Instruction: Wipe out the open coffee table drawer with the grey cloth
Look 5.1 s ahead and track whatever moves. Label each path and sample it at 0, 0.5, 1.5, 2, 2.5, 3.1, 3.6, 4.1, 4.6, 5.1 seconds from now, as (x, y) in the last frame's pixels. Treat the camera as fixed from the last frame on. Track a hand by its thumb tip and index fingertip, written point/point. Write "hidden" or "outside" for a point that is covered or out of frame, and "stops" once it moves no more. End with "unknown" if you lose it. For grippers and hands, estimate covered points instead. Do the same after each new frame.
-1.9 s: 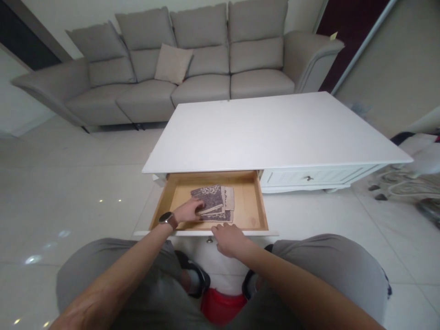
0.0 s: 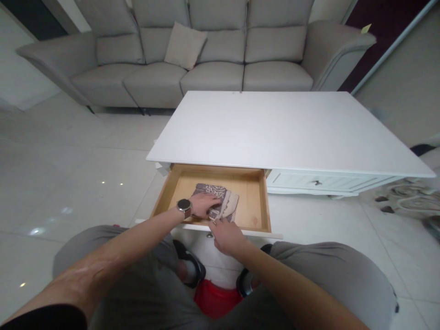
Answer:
grey patterned cloth: (217, 202) (222, 194) (244, 193) (226, 189) (250, 192) (196, 184) (189, 187) (192, 190) (197, 191) (221, 196)
left hand: (210, 215)/(220, 207) (225, 210)/(232, 189) (259, 201)/(259, 185) (227, 192)/(224, 182) (258, 202)/(257, 186) (199, 188)/(200, 178) (187, 208)/(193, 186) (193, 209)/(195, 182) (202, 211)/(198, 181) unknown

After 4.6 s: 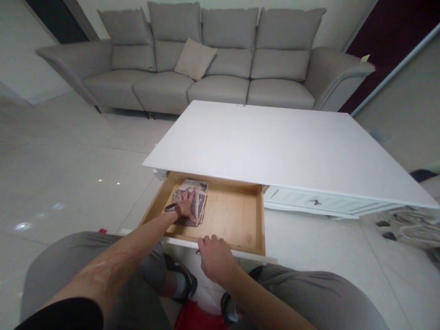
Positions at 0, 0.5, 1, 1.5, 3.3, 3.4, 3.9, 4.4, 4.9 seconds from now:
grey patterned cloth: (191, 201) (216, 208) (241, 215) (210, 200) (203, 203) (210, 206) (237, 217) (243, 205) (228, 202)
right hand: (204, 258)/(201, 247) (202, 256)/(199, 245) (200, 257)/(193, 242) (203, 257)/(200, 246) (203, 258)/(200, 247) (204, 259)/(201, 247) (204, 254)/(198, 240) unknown

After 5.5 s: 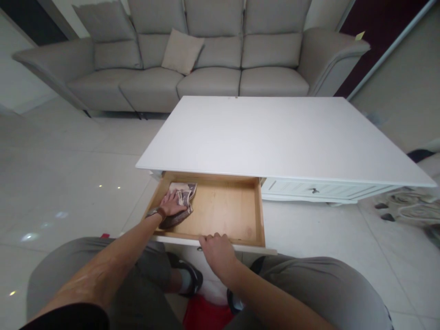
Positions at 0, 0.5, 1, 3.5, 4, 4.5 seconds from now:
grey patterned cloth: (177, 203) (197, 198) (244, 200) (240, 202) (240, 203) (235, 200)
left hand: (187, 208)/(179, 192) (209, 205)/(200, 188) (253, 216)/(252, 191) (251, 219)/(252, 191) (249, 220)/(251, 192) (241, 215)/(243, 191)

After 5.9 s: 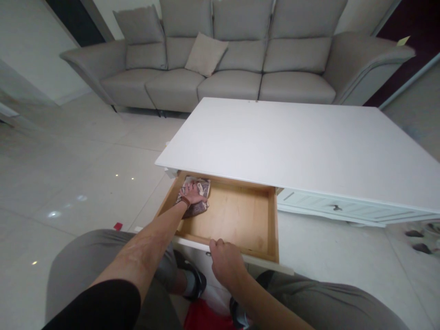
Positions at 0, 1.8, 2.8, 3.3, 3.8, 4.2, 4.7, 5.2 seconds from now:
grey patterned cloth: (195, 195) (240, 217) (215, 205) (245, 210) (246, 205) (192, 194) (223, 201) (245, 216)
left hand: (205, 201)/(196, 183) (240, 237)/(252, 207) (216, 226)/(223, 194) (247, 234)/(256, 203) (250, 220)/(257, 197) (203, 201)/(202, 185) (234, 217)/(228, 191) (246, 233)/(258, 209)

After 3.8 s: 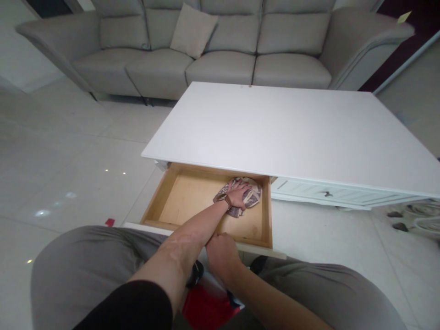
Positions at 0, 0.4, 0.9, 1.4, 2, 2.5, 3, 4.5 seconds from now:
grey patterned cloth: (240, 195) (185, 187) (217, 192) (239, 206) (184, 197) (187, 199) (186, 200) (230, 207)
left hand: (244, 210)/(251, 188) (197, 193)/(195, 177) (228, 208)/(222, 183) (241, 223)/(252, 199) (174, 217)/(188, 187) (169, 216)/(190, 192) (167, 214)/(189, 192) (212, 223)/(236, 197)

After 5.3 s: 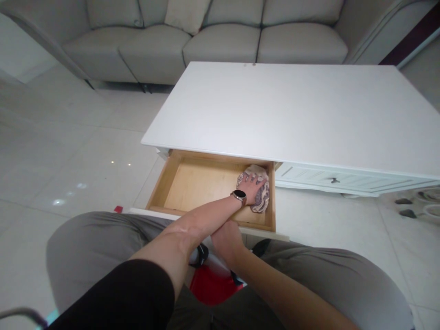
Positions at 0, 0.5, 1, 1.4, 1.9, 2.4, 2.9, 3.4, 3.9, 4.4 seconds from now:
grey patterned cloth: (254, 188) (217, 175) (190, 179) (188, 188) (194, 185) (220, 192) (252, 199) (255, 186) (233, 180) (192, 173)
left hand: (254, 201)/(266, 179) (217, 182)/(219, 167) (182, 193)/(190, 172) (181, 201)/(187, 181) (182, 204)/(196, 178) (211, 212)/(223, 185) (243, 223)/(258, 190) (254, 202)/(260, 176) (234, 191)/(239, 168) (190, 187)/(188, 165)

